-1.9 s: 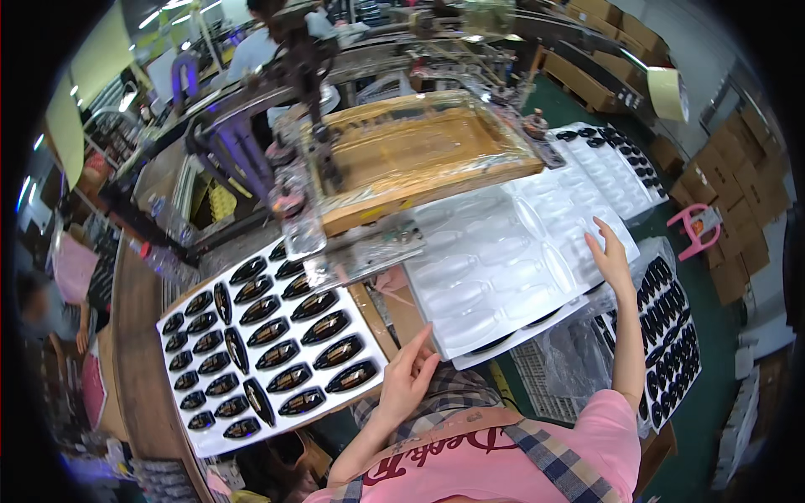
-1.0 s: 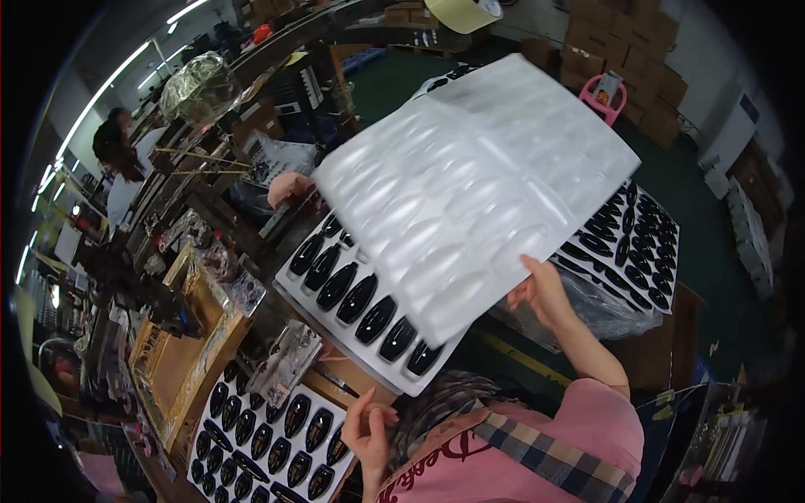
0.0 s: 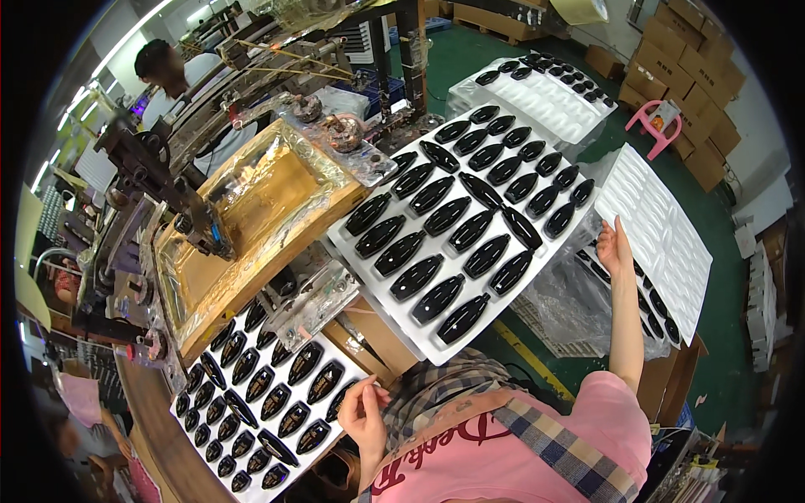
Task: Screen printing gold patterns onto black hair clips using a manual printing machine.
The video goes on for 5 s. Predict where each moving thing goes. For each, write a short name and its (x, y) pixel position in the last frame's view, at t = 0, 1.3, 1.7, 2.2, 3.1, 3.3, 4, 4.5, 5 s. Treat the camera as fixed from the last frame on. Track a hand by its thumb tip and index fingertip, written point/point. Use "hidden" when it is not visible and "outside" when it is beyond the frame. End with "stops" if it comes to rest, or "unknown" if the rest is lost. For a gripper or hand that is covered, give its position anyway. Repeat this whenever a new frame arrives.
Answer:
white tray filled with gold-printed clips: (262, 400) (262, 400) (262, 400) (259, 411) (242, 448) (232, 473) (218, 497) outside (205, 490)
black hair clip: hidden hidden (223, 466) (263, 485) outside outside outside outside outside
left hand: (368, 387)/(374, 378) (244, 241)/(245, 237) (205, 476)/(202, 472) (249, 498)/(249, 497) outside outside outside outside outside
right hand: (617, 219)/(603, 224) (455, 312)/(444, 298) (405, 383)/(388, 375) (387, 360)/(382, 341) (343, 392)/(337, 384) (295, 408)/(291, 404) (217, 415)/(217, 416) (197, 431)/(200, 431) (213, 451)/(216, 454)

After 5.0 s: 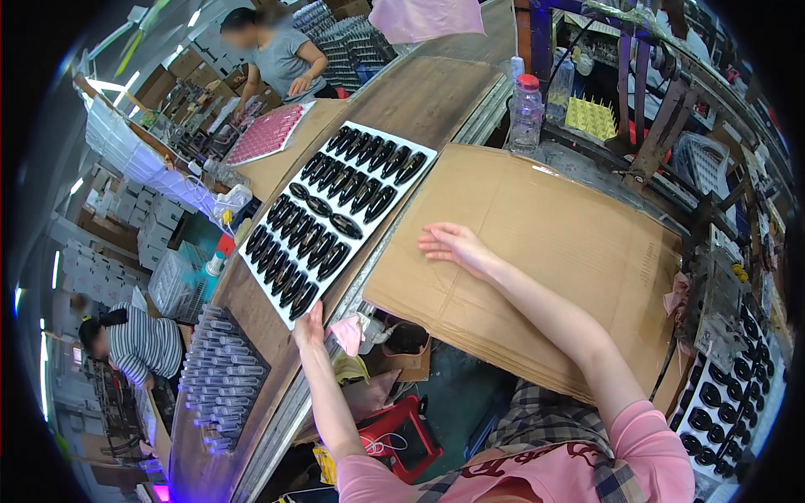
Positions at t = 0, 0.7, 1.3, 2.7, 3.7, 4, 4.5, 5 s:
white molded plastic tray: hidden hidden hidden hidden (531, 324) (518, 334) (556, 321) (550, 306)
white tray filled with gold-printed clips: (331, 216) (332, 210) (316, 308) stops
black hair clip: (688, 446) (688, 446) (688, 446) (688, 446) hidden hidden (716, 424) hidden
left hand: (304, 309)/(304, 297) (325, 295)/(325, 300) (625, 377)/(625, 379) (679, 432)/(681, 431) (527, 380)/(529, 347) (578, 374)/(597, 340) (632, 326)/(642, 292) (644, 274)/(642, 266)
right hand: (435, 229)/(425, 230) (553, 397)/(536, 391) unknown

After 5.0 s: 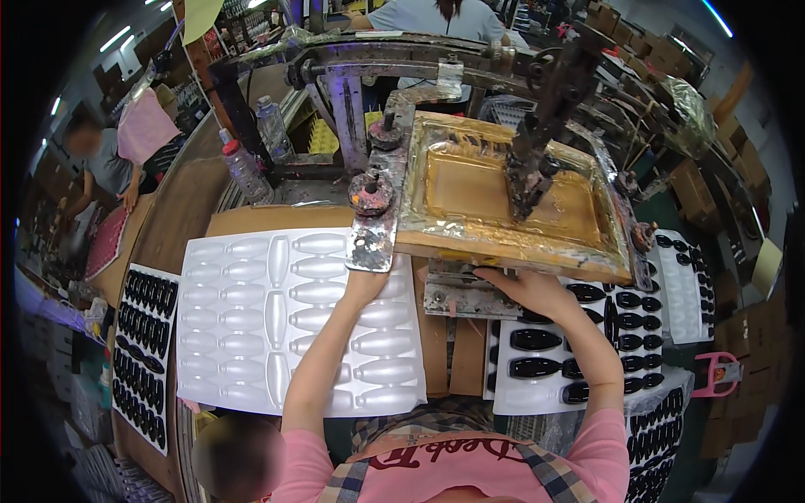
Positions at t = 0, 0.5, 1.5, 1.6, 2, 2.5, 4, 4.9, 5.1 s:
black hair clip: (535, 367) (535, 367) (587, 285) (583, 282) hidden hidden (378, 265) (392, 278) (392, 278)
black hair clip: (536, 310) (536, 310) (536, 310) (536, 310) (536, 310) (536, 310) (536, 310) (556, 270) hidden
left hand: (392, 258)/(390, 251) (394, 259)/(393, 246) (434, 197)/(438, 180) (439, 187)/(443, 172) (376, 168)/(378, 156) (354, 234)/(352, 230) (345, 247)/(347, 250) (426, 179)/(429, 169) (374, 180)/(380, 173)
right hand: (487, 276)/(489, 249) (548, 322)/(550, 303) (577, 303)/(590, 265) (570, 294)/(584, 256) (486, 268)/(496, 235) (551, 300)/(554, 291) (560, 273)/(560, 263) (535, 271)/(546, 236) (482, 267)/(491, 237)

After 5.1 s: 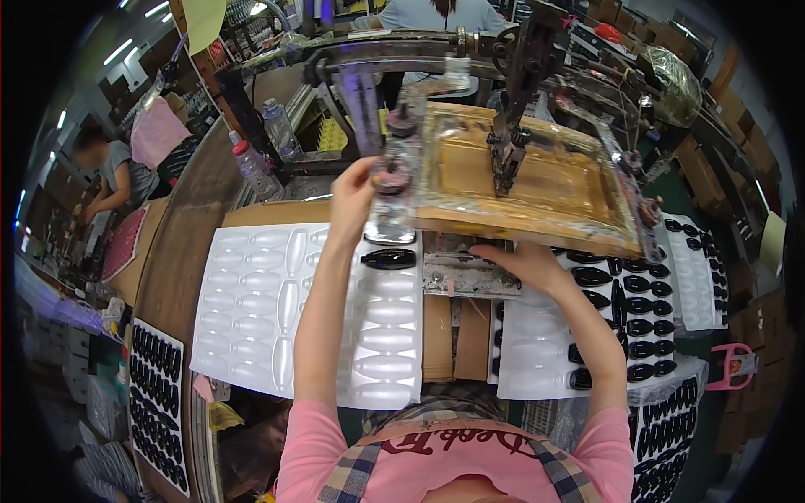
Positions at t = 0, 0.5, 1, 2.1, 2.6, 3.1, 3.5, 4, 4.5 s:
black hair clip: (548, 271) (563, 267) (577, 263) hidden hidden (364, 257) (384, 335) stops
left hand: (375, 172)/(381, 164) (358, 276)/(357, 271) (416, 210)/(417, 198) (360, 299)/(355, 301) (435, 204)/(438, 195) (333, 236)/(337, 232) (352, 330)/(354, 333) (352, 310)/(341, 310) (448, 178)/(447, 170)
right hand: (484, 251)/(493, 222) (537, 280)/(545, 258) (564, 275)/(574, 240) (542, 259)/(552, 237) (560, 268)/(572, 229) (485, 255)/(492, 224) (548, 236)/(547, 222) (553, 238)/(557, 216) (533, 250)/(541, 226)

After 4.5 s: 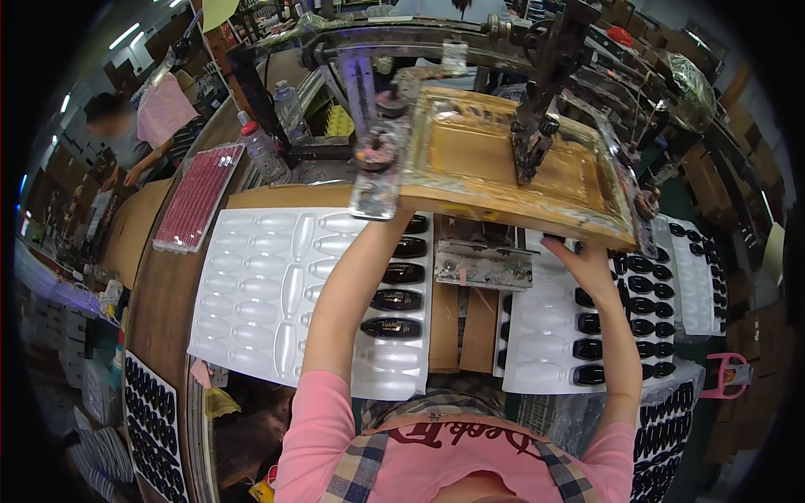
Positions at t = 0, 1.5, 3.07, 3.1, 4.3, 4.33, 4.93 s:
black hair clip: (561, 241) hidden (370, 303) (378, 319) (388, 360) stops
black hair clip: (589, 375) (591, 371) hidden hidden hidden hidden (345, 194)
black hair clip: (589, 348) (589, 348) hidden hidden (604, 266) (596, 261) hidden
left hand: (463, 168)/(463, 160) (367, 389)/(348, 336) (324, 283)/(327, 276) (329, 301)/(331, 293) (437, 195)/(444, 181) (444, 188)/(451, 174) (316, 186)/(315, 182)
right hand: (546, 244)/(554, 222) (596, 387)/(603, 364) (495, 255)/(502, 226) (503, 255)/(512, 225) (593, 287)/(609, 253) (588, 281)/(603, 245) (503, 251)/(509, 222)

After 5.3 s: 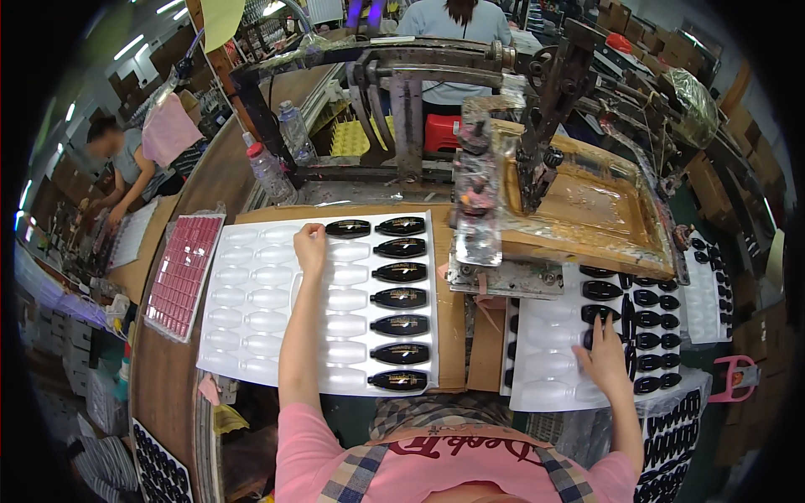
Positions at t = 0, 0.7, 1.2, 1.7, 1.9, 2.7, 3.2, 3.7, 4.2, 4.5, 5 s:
black hair clip: hidden hidden (359, 221) (341, 253) stops
black hair clip: (591, 340) (610, 282) hidden hidden hidden (343, 242) (341, 274) stops
black hair clip: (597, 314) (597, 314) (597, 314) (594, 315) (609, 313) hidden hidden hidden (345, 264) (334, 297) (336, 299)
black hair clip: (601, 290) (601, 290) (601, 290) (601, 290) (601, 290) (601, 290) (596, 292) (589, 273) hidden hidden hidden
left hand: (319, 228)/(316, 226) (456, 209)/(459, 194) (331, 201)/(332, 197) (314, 243)/(311, 240) (343, 230)/(339, 218) (313, 228)/(316, 226) (315, 264)/(309, 271) (460, 202)/(459, 190) (310, 244)/(309, 240) (306, 278)/(307, 286) (311, 279)/(302, 297)
right hand: (584, 344)/(600, 310) (597, 295)/(609, 263) (516, 274)/(528, 245) (595, 331)/(606, 301) (604, 323)/(617, 299) (537, 265)/(543, 246) (596, 302)/(604, 277) (578, 282)/(589, 247) (521, 270)/(528, 242) (585, 267)/(589, 250) (604, 283)/(619, 270)

